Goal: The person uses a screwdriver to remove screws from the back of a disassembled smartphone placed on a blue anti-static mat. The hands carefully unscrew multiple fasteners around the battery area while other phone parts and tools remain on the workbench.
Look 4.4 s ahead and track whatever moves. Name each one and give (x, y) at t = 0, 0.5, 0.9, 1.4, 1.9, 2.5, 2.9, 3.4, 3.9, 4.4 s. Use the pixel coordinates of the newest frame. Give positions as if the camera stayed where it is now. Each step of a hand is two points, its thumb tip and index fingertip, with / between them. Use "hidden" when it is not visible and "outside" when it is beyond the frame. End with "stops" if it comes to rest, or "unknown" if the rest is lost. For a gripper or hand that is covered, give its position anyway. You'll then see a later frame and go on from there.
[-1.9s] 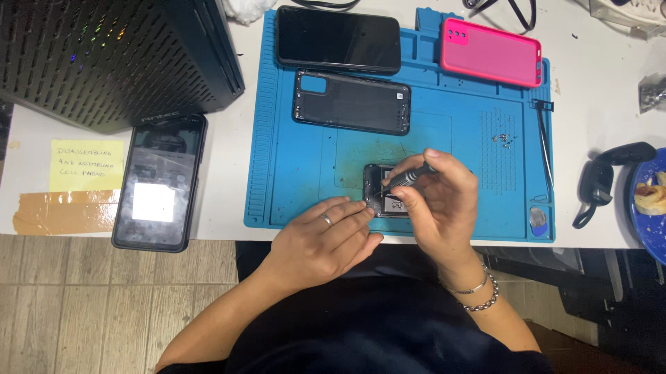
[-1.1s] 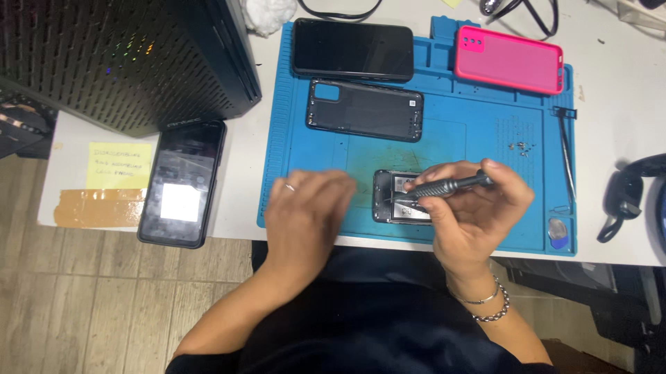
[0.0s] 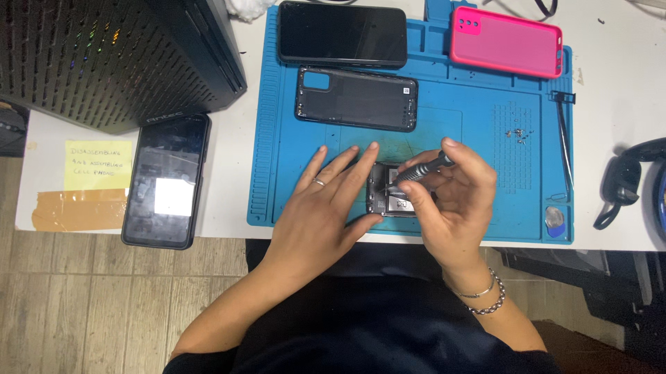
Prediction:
black precision screwdriver: (420, 170) (418, 170) (411, 175) (410, 174) (408, 175) (403, 176) (403, 181) (397, 183) (398, 182) (403, 182)
right hand: (404, 185)/(446, 149) (402, 185)/(439, 149) (406, 187)/(430, 152) (412, 186)/(426, 149) (412, 185)/(425, 155) (394, 192)/(417, 153) (410, 187)/(415, 159) (407, 189)/(410, 163) (399, 200)/(413, 164) (392, 194)/(424, 159)

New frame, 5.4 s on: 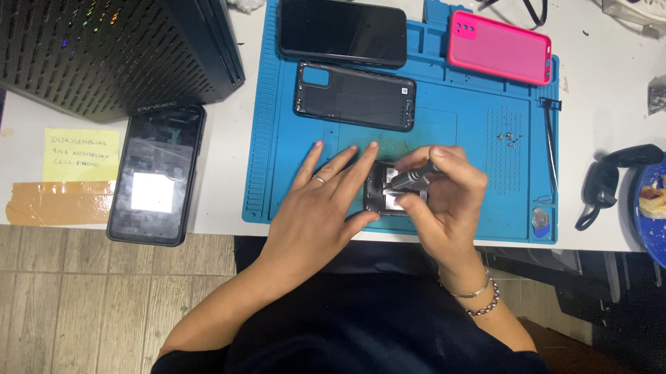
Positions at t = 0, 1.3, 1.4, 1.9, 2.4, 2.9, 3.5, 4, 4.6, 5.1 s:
black precision screwdriver: (410, 178) (403, 185) (406, 180) (402, 182) (404, 183) (403, 181) (397, 184) (413, 177) (411, 181) (407, 184)
right hand: (402, 196)/(433, 158) (400, 201)/(421, 168) (392, 188)/(429, 159) (396, 193)/(419, 167) (404, 195)/(420, 170) (404, 193)/(421, 164) (388, 189)/(408, 167) (406, 188)/(437, 157) (405, 192)/(435, 165) (402, 191)/(428, 167)

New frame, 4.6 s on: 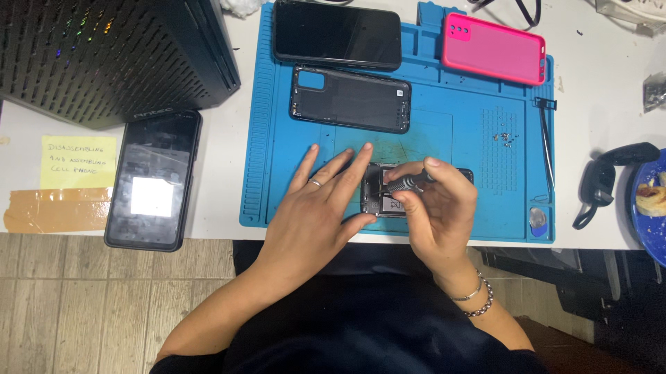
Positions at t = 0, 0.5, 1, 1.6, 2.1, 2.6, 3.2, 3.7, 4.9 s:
black precision screwdriver: (407, 183) (403, 186) (405, 182) (404, 182) (395, 186) (395, 183) (401, 183) (395, 187) (423, 183)
right hand: (400, 194)/(430, 168) (398, 193)/(422, 169) (398, 191)/(427, 165) (399, 192)/(427, 165) (398, 195)/(409, 172) (398, 190)/(414, 163) (404, 194)/(422, 168) (402, 195)/(411, 171) (415, 194)/(455, 163)

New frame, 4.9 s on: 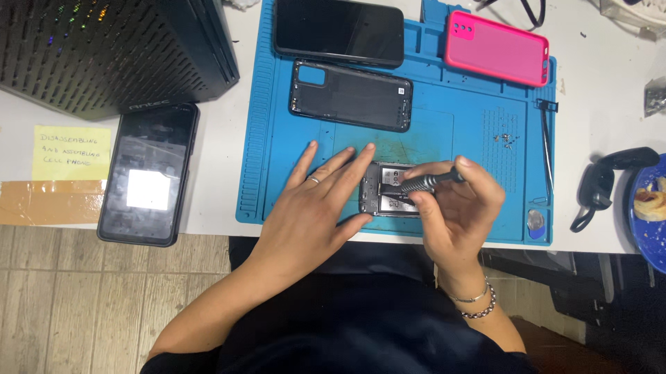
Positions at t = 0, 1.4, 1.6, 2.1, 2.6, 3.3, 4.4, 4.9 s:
black precision screwdriver: (424, 183) (408, 202) stops
right hand: (415, 194)/(458, 164) (409, 223)/(437, 191) (392, 214)/(428, 195) (399, 209)/(428, 187) (413, 214)/(421, 200) (411, 218)/(423, 194) (394, 214)/(425, 190) (398, 224)/(424, 191)

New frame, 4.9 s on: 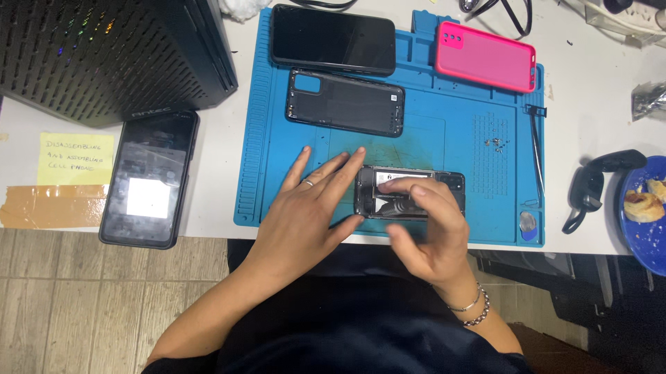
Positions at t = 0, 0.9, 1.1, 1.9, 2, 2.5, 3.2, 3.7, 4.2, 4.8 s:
black precision screwdriver: (398, 206) (403, 203) (406, 199) (415, 204) (415, 204) (417, 206) (417, 206) (407, 206) (401, 210) (397, 208)
right hand: (391, 225)/(414, 192) (399, 215)/(423, 184) (407, 205)/(428, 173) (407, 214)/(442, 187) (406, 215)/(442, 188) (409, 216)/(446, 193) (410, 217)/(448, 193) (390, 216)/(431, 193) (412, 217)/(420, 200) (413, 210)/(414, 194)

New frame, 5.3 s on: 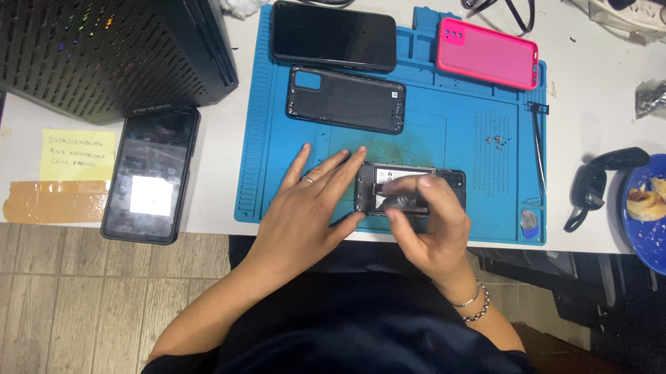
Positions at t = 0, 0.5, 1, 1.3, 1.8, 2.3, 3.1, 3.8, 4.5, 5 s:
black precision screwdriver: (400, 201) (406, 216) (379, 261) (369, 261) (372, 261) (430, 232) (418, 210) (412, 215) (411, 216) (403, 205)
left hand: (366, 216)/(364, 149) (366, 215)/(364, 150) (366, 212)/(365, 150) (367, 211)/(365, 151) (367, 209)/(368, 154) (365, 215)/(378, 156) (368, 214)/(374, 156) stops
right hand: (391, 209)/(420, 182) (395, 227)/(434, 208) (377, 263)/(376, 274) (368, 275)/(361, 271) (370, 274)/(364, 271) (412, 235)/(458, 217) (403, 219)/(451, 201) (402, 222)/(445, 209) (404, 224)/(441, 210) (400, 213)/(420, 191)

